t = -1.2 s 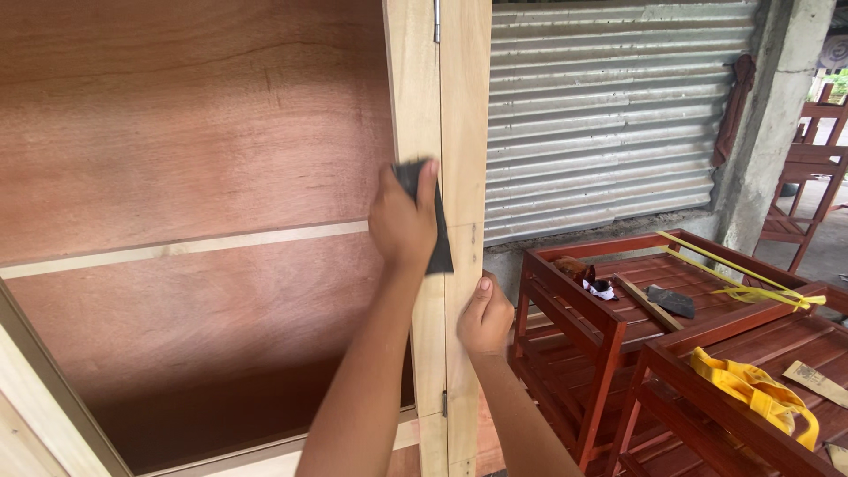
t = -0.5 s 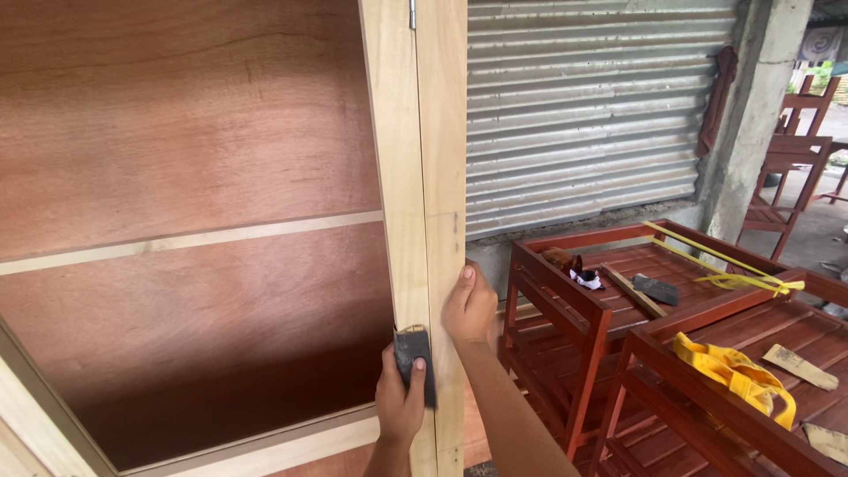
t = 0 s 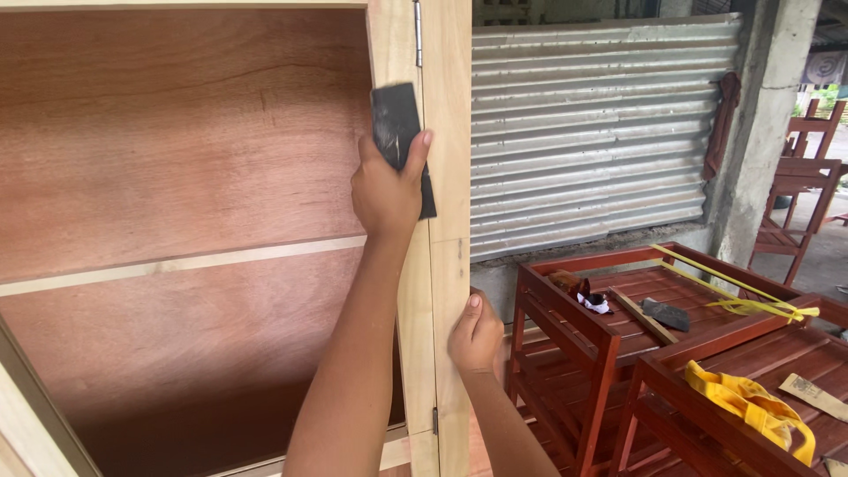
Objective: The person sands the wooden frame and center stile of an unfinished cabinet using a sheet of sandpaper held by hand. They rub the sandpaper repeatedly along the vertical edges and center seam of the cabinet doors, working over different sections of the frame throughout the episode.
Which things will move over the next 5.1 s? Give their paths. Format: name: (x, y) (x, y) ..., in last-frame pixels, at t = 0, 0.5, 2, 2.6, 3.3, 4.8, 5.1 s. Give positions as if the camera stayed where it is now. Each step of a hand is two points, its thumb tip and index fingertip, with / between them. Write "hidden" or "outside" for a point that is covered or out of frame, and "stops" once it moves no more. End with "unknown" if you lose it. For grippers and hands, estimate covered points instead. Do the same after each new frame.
dark gray sandpaper wrapped around a wood block: (401, 148) (420, 358) (418, 342) (408, 239) (405, 175) (417, 390) (378, 365)
left hand: (439, 112)/(388, 135) (437, 345)/(412, 349) (443, 296)/(410, 294) (430, 183)/(406, 185) (441, 105)/(386, 125) (428, 361)/(414, 361) (368, 344)/(360, 334)

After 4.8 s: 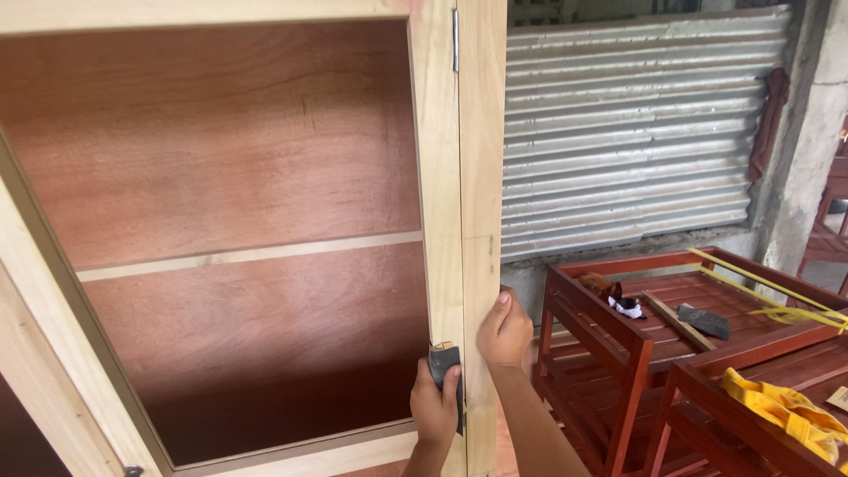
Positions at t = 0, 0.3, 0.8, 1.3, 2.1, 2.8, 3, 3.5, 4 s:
dark gray sandpaper wrapped around a wood block: (447, 384) (409, 358) (487, 304) (475, 298) (488, 332) (489, 346) (492, 202) (490, 314) (492, 344)
left hand: (458, 357)/(443, 356) (400, 337)/(392, 328) (476, 299)/(480, 258) (421, 222)/(429, 218) (416, 251)/(458, 256) (418, 254)/(448, 253) (420, 254)/(447, 251) (422, 253)/(451, 253) (423, 257)/(454, 260)
right hand: (505, 290)/(492, 288) (505, 291)/(497, 290) (473, 340)/(494, 273) (456, 301)/(468, 243) (448, 342)/(457, 293) (445, 346)/(468, 299) (444, 229)/(474, 177) (447, 317)/(469, 268) (446, 347)/(466, 300)

